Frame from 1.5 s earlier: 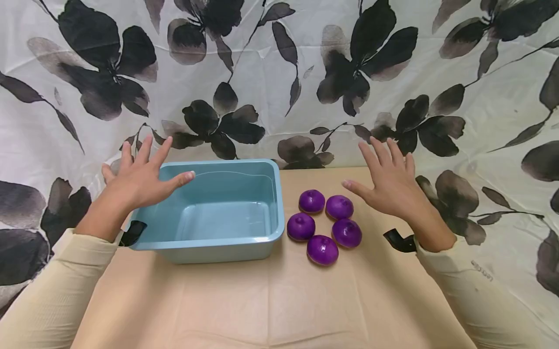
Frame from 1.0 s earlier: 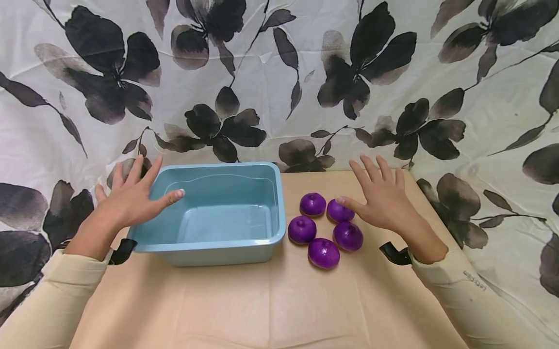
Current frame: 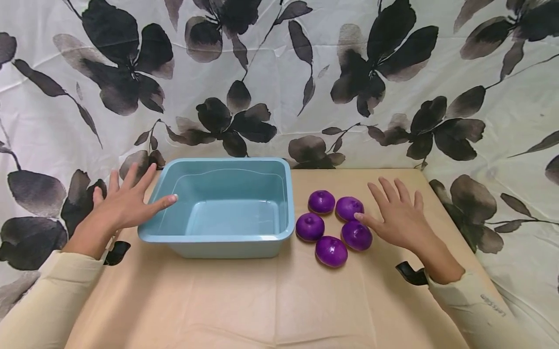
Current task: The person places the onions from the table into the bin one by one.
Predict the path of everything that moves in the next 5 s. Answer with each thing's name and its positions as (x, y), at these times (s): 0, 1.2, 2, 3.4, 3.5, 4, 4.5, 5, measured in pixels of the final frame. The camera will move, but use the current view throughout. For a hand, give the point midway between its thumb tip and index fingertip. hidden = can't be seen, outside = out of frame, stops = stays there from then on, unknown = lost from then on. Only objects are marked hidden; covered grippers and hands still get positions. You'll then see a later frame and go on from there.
purple onion: (356, 236) (356, 236) (358, 236) (355, 220) (353, 219) (338, 212) (320, 203) (295, 195)
left hand: (170, 179) (163, 192) (161, 200) stops
right hand: (370, 200) (365, 233) (362, 237) (358, 221) (355, 221) (342, 215) (324, 206) (299, 197)

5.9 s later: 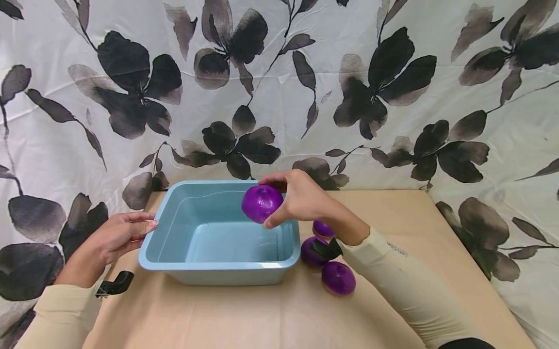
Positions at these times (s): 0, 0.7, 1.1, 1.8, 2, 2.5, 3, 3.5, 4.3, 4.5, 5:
purple onion: (263, 205) (237, 201) (225, 200) (209, 199) (206, 201) (200, 206) (195, 210) (195, 217) (194, 227) (197, 233) (202, 232)
right hand: (267, 205) (241, 203) (229, 202) (214, 200) (211, 203) (204, 207) (200, 210) (201, 217) (199, 228) (196, 225) (213, 205)

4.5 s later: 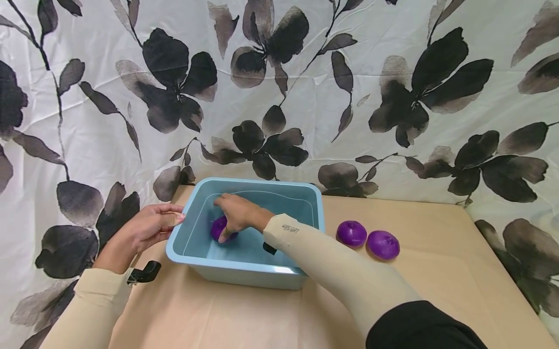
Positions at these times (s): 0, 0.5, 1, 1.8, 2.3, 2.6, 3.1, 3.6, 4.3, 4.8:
purple onion: (368, 298) (368, 298) (368, 298) (368, 298) (368, 297) (367, 297) (369, 294) (368, 287) (355, 268) (350, 260)
right hand: (222, 221) (241, 203) (300, 217) (371, 288) (366, 299) (368, 297) (370, 294) (368, 284) (355, 265) (349, 258)

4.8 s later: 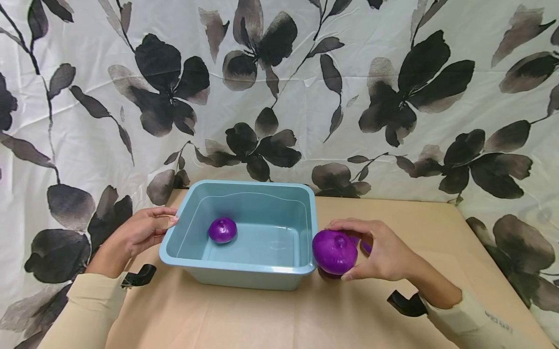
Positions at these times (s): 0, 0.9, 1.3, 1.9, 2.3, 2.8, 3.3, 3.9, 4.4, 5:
purple onion: (335, 252) (293, 235) (269, 230) (240, 224) (225, 226) (210, 234) (206, 237) (207, 246) (218, 257) (218, 257)
right hand: (340, 254) (298, 238) (275, 233) (246, 229) (230, 230) (216, 237) (212, 240) (213, 250) (218, 243) (255, 213)

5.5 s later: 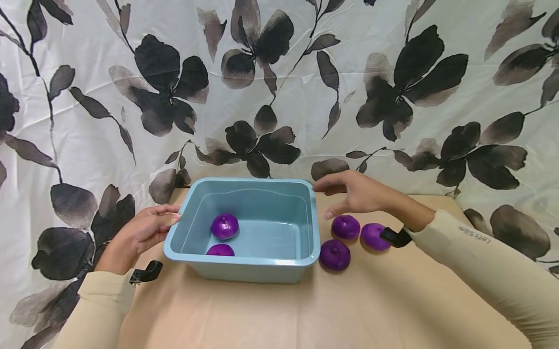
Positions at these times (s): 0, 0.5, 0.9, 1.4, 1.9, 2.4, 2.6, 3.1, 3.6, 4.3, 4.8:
purple onion: (376, 238) (376, 238) (376, 238) (374, 236) (378, 236) (376, 228) (373, 227) (359, 219) (342, 213) (313, 208) (298, 203)
right hand: (325, 204) (380, 215) (386, 233) (380, 238) (384, 238) (382, 231) (378, 229) (364, 221) (347, 215) (321, 210) (305, 206)

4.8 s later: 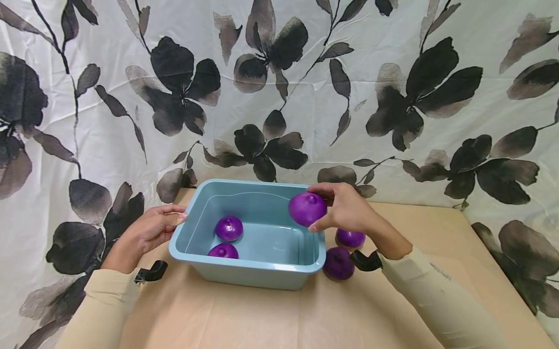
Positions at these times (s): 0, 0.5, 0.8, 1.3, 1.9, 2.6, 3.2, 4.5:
purple onion: (307, 209) (287, 204) (277, 199) (264, 199) (257, 208) (251, 221) (253, 224) (270, 237)
right hand: (313, 212) (293, 207) (282, 202) (269, 199) (264, 211) (258, 225) (258, 227) (353, 218)

